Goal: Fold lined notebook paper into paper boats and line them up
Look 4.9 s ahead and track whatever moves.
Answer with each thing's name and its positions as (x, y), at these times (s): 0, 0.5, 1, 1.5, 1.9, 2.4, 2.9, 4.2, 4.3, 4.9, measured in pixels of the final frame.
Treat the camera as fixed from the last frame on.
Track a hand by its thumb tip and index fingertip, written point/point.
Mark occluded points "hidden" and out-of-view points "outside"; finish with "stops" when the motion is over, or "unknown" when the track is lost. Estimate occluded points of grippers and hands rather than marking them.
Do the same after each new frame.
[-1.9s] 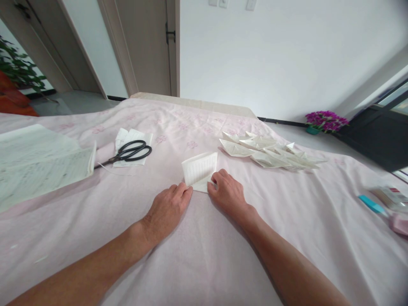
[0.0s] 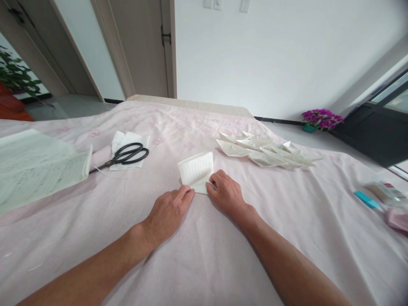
left hand: (181, 201)/(192, 194) (182, 201)/(193, 192) (181, 202)/(194, 193) (179, 203)/(192, 194) (177, 205)/(191, 194) (178, 206)/(192, 193) (180, 205)/(192, 194) (183, 200)/(194, 192) (182, 198)/(192, 189) (186, 183)/(185, 184)
right hand: (212, 184)/(213, 186) (211, 184)/(213, 186) (208, 186)/(206, 187) (208, 188)/(207, 183) (216, 186)/(212, 181) (217, 185)/(213, 180) (218, 186)/(213, 181) (217, 185)/(216, 176) (215, 187)/(214, 180) (211, 187)/(206, 176)

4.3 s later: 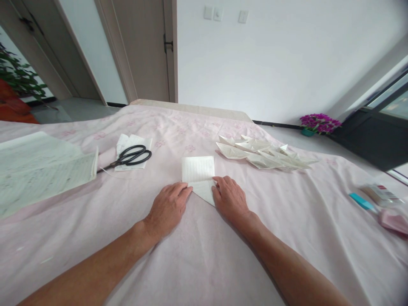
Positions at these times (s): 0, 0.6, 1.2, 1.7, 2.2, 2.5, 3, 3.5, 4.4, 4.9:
folded lined notebook paper: (200, 178) (199, 179) (199, 185) (199, 195) (198, 198) (199, 194) (198, 201) (200, 205) stops
left hand: (183, 198)/(193, 190) (187, 184)/(186, 185) (186, 180)/(180, 178) (184, 186)/(179, 185) (184, 185)/(180, 187) (183, 183)/(181, 185) (182, 184)/(182, 186) (187, 195)/(187, 188) (188, 202)/(192, 189) (191, 206)/(195, 189)
right hand: (215, 187)/(214, 181) (211, 187)/(207, 177) (212, 186)/(207, 183) (211, 194)/(211, 187) (203, 178)/(200, 172) (201, 176)/(199, 173) (204, 183)/(195, 186) (203, 183)/(192, 185) (205, 186)/(198, 189) (211, 193)/(198, 192)

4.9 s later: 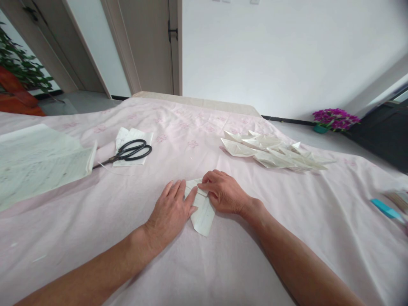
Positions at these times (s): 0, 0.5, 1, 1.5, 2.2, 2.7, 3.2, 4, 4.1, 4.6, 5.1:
folded lined notebook paper: (203, 207) (203, 207) (202, 206) (206, 201) (207, 194) (206, 196) (210, 196) (196, 198) stops
left hand: (192, 206)/(196, 189) (193, 206)/(197, 188) (194, 210)/(203, 192) (196, 206)/(203, 192) (201, 201)/(199, 200) (210, 209)/(209, 179) (200, 220)/(210, 198) (189, 202)/(195, 198) (188, 201)/(195, 196) (187, 197)/(191, 185) (187, 196)/(191, 180)
right hand: (214, 193)/(199, 192) (212, 188)/(199, 190) (212, 187)/(203, 179) (228, 181)/(217, 176) (206, 223)/(205, 196) (211, 209)/(210, 184) (222, 187)/(220, 182) (197, 169)/(191, 169) (206, 169)/(199, 168) (209, 185)/(206, 182) (212, 185)/(209, 186)

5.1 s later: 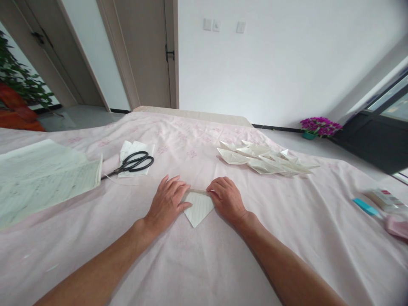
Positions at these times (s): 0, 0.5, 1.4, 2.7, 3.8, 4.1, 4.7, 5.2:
right hand: (210, 191)/(208, 192) (209, 192)/(203, 188) (211, 193)/(203, 188) (217, 189)/(210, 182) (215, 189)/(209, 190) stops

